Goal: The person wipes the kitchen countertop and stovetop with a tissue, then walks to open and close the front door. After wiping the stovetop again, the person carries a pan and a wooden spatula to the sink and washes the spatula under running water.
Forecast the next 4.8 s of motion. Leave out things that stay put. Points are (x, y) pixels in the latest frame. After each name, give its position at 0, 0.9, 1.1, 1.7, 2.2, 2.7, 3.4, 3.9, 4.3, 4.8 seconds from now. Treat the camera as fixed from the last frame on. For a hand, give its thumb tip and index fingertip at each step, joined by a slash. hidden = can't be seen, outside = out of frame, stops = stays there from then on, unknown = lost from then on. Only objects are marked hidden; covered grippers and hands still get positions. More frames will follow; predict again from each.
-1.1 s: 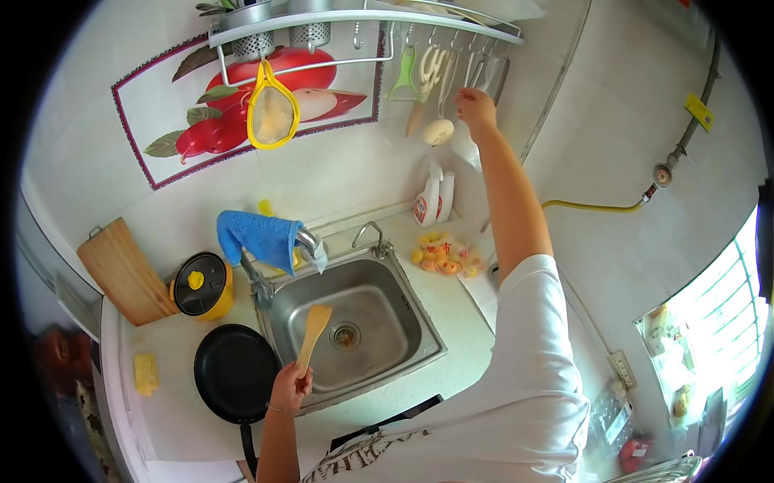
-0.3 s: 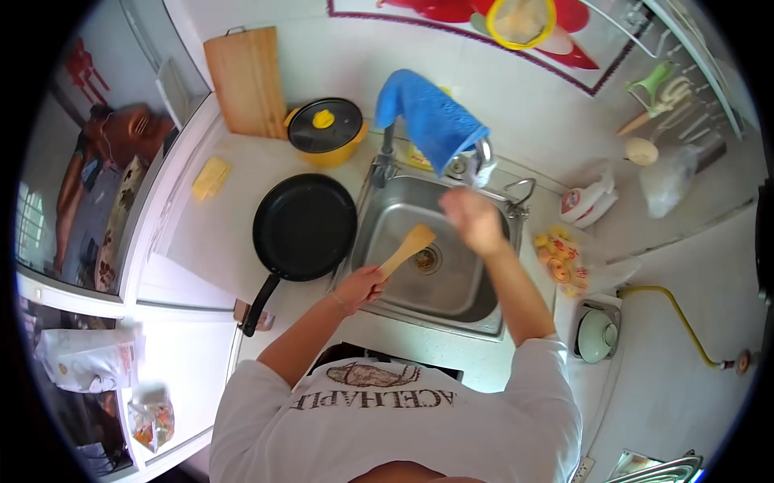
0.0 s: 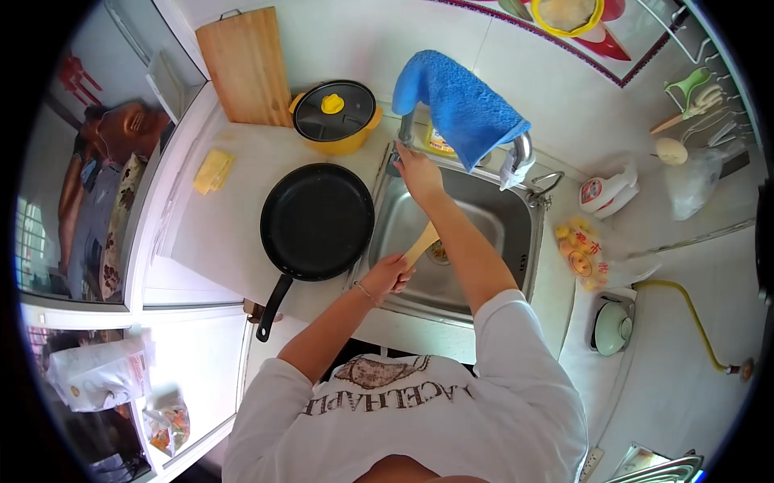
wooden spatula: (417, 250) (447, 228) (449, 228) (452, 230) (461, 228) (458, 244) (467, 229) (464, 247) (468, 230) (477, 229)
left hand: (411, 260)/(413, 270) (423, 250)/(425, 259) (435, 245)/(436, 253) (443, 259)/(445, 247) (451, 261)/(453, 239) (440, 282)/(447, 263) (455, 251)/(461, 252) (451, 281)/(455, 283) (455, 262)/(461, 261) (460, 245)/(473, 251)
right hand: (401, 163)/(402, 150) (408, 178)/(409, 174) (456, 226)/(458, 223) (448, 236)/(443, 242) (461, 235)/(457, 231) (455, 253)/(451, 249) (460, 240)/(465, 235) (455, 266)/(462, 256) (463, 246)/(471, 235) (465, 255)/(470, 245)

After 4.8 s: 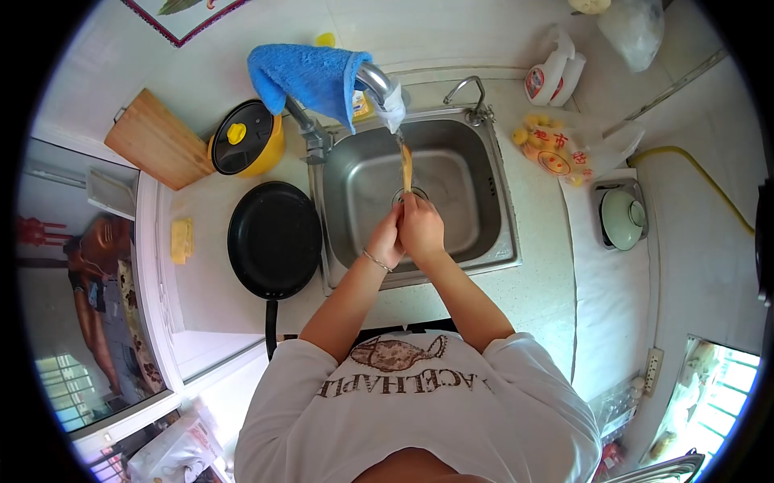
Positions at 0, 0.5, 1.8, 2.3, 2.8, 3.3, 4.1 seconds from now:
wooden spatula: (408, 180) (413, 182) (336, 261) (301, 249) (341, 261) (252, 293) (261, 322)
left hand: (398, 204)/(416, 203) (399, 208)/(414, 207) (352, 257)/(360, 270) (325, 255)/(332, 253) (348, 264)/(352, 264) (270, 302)/(280, 304) (296, 353)/(319, 349)
right hand: (407, 212)/(408, 199) (410, 237)/(411, 209) (307, 183)/(288, 153) (314, 194)/(297, 169) (332, 211)/(316, 184) (346, 247)/(335, 223) (307, 314)/(291, 298)

